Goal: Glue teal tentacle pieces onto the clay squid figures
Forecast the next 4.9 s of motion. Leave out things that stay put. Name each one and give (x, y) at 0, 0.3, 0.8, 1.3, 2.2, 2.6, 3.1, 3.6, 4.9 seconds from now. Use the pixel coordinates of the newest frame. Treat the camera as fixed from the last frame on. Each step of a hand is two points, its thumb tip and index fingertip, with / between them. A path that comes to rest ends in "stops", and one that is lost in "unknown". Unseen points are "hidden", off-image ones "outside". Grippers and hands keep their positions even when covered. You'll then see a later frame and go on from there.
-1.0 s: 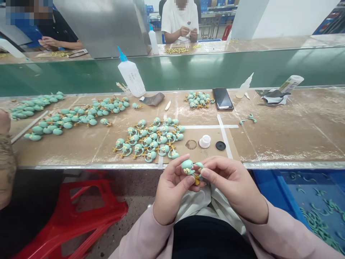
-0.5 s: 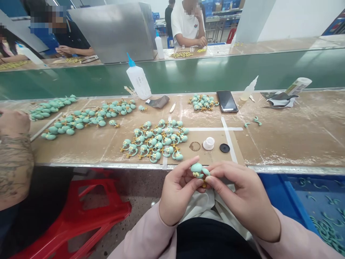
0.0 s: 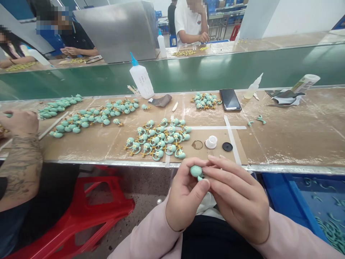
teal squid figure with orange legs: (197, 172) (198, 184) (198, 186) (198, 190) (202, 185) (195, 180) (182, 174) (180, 172) (156, 115)
curved teal tentacle piece: (201, 179) (204, 197) (204, 199) (203, 203) (207, 197) (199, 190) (184, 182) (182, 180) hidden
left hand: (208, 179)/(206, 166) (204, 200)/(206, 182) (205, 205)/(204, 187) (207, 209)/(204, 193) (206, 204)/(210, 185) (197, 195)/(200, 179) (180, 183)/(184, 171) (177, 181)/(181, 169) (159, 121)/(159, 114)
right hand: (212, 186)/(204, 188) (206, 204)/(209, 179) (211, 201)/(214, 190) (208, 201)/(209, 190) (209, 194)/(209, 189) (200, 188)/(203, 188) (187, 180)/(189, 181) (184, 178)/(187, 180) (206, 167)/(202, 166)

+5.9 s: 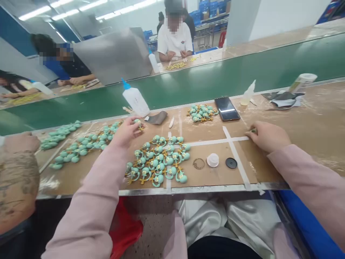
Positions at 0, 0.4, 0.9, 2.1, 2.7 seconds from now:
teal squid figure with orange legs: (138, 124) (143, 168) (155, 184) (156, 196) (182, 115)
curved teal tentacle piece: (252, 130) hidden hidden (260, 135) (259, 127)
thin wooden toothpick: (238, 142) (247, 128) (246, 129) (249, 137) hidden
left hand: (140, 121)/(142, 119) (145, 168)/(145, 157) (161, 188)/(160, 169) (162, 202)/(163, 184) (187, 114)/(186, 114)
right hand: (248, 132)/(251, 131) (254, 133)/(253, 132) (253, 139)/(253, 134) (259, 140)/(260, 142) (259, 130)/(257, 131)

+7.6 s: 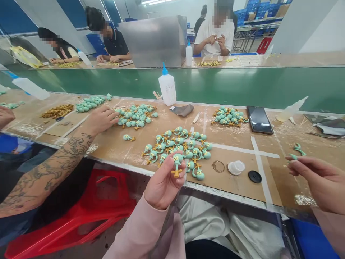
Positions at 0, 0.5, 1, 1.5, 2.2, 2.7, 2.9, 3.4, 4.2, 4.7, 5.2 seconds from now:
curved teal tentacle piece: hidden (268, 149) (252, 151) (247, 156) (244, 157) (245, 155) (245, 155) (246, 156) (247, 166) (247, 168) (231, 180)
teal squid figure with orange legs: (177, 162) (196, 171) (199, 172) (196, 172) (193, 178) (192, 177) (195, 176) (197, 171) (203, 175) (205, 177) (213, 182)
thin wooden toothpick: hidden hidden (244, 158) (239, 162) (238, 162) (238, 161) (239, 161) (239, 162) hidden hidden hidden
left hand: (174, 160)/(178, 154) (194, 169)/(197, 161) (202, 177)/(199, 162) (197, 178)/(197, 163) (195, 187)/(196, 169) (194, 185)/(196, 168) (194, 182)/(197, 166) (194, 172)/(200, 161) (204, 179)/(204, 166) (206, 182)/(207, 167) (215, 190)/(213, 171)

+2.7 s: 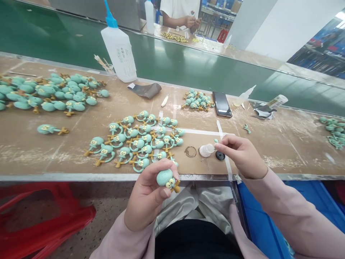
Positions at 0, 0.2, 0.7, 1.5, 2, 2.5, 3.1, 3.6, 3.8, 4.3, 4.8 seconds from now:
curved teal tentacle piece: (217, 141) (216, 141) (216, 141) (217, 150) (218, 152) (211, 171) (215, 183) (213, 191) (205, 198) (207, 204) (213, 209)
teal squid figure with orange legs: (167, 180) (170, 177) (172, 168) (178, 170) (181, 172) (191, 176) (200, 180) (206, 181) (203, 186) (203, 190) (208, 195)
left hand: (170, 189)/(171, 167) (170, 185)/(172, 163) (168, 170)/(175, 154) (180, 174)/(179, 159) (183, 178)/(182, 160) (194, 185)/(190, 164) (202, 189)/(198, 166) (210, 201)/(209, 170) (213, 205)/(210, 177) (212, 211)/(208, 181) (219, 219)/(214, 189)
right hand: (215, 145)/(222, 152) (214, 144)/(221, 151) (214, 144)/(220, 150) (217, 152)/(224, 158) (219, 154)/(226, 160) (213, 179)/(211, 181) (216, 193)/(216, 202) (218, 198)/(217, 205) (215, 198)/(210, 208) (207, 201)/(213, 194) (209, 207)/(214, 200)

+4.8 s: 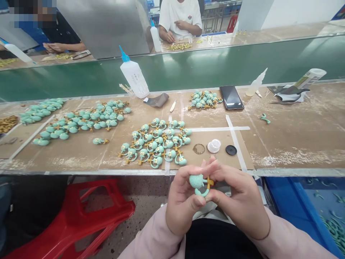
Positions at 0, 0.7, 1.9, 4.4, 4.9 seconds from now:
curved teal tentacle piece: (202, 193) (203, 194) (208, 205) hidden hidden
teal squid figure with orange legs: (198, 181) (199, 182) (202, 191) hidden hidden
teal squid figure with orange legs: (99, 141) (99, 141) (99, 141) (105, 152) (110, 184)
left hand: (203, 199)/(200, 175) (202, 204)/(200, 176) (207, 214)/(202, 186) (104, 153)/(105, 142) (119, 188)/(127, 161)
right hand: (201, 192)/(208, 188) (204, 190)/(212, 185) (208, 202)/(215, 195) (262, 117)/(268, 125) unknown

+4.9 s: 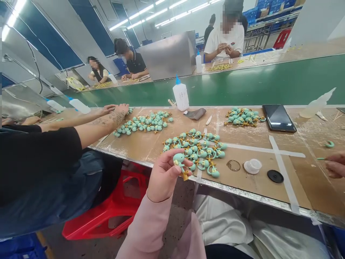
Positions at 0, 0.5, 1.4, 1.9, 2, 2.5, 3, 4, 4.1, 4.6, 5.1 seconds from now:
teal squid figure with orange legs: (180, 162) (192, 178) (256, 234) (250, 239) (250, 239) (242, 225) (232, 207) (232, 200) stops
curved teal tentacle piece: hidden hidden (269, 217) (261, 218) (262, 211) (268, 181) (260, 151) (258, 152) (258, 152) (262, 161) (261, 161)
left hand: (180, 168)/(182, 152) (193, 180)/(197, 167) (261, 258)/(260, 232) outside/(255, 230) outside/(257, 231) (250, 236)/(250, 218) (242, 217)/(240, 204) (239, 207)/(238, 196) (240, 207)/(238, 196) (240, 207)/(239, 194) (239, 206)/(239, 193)

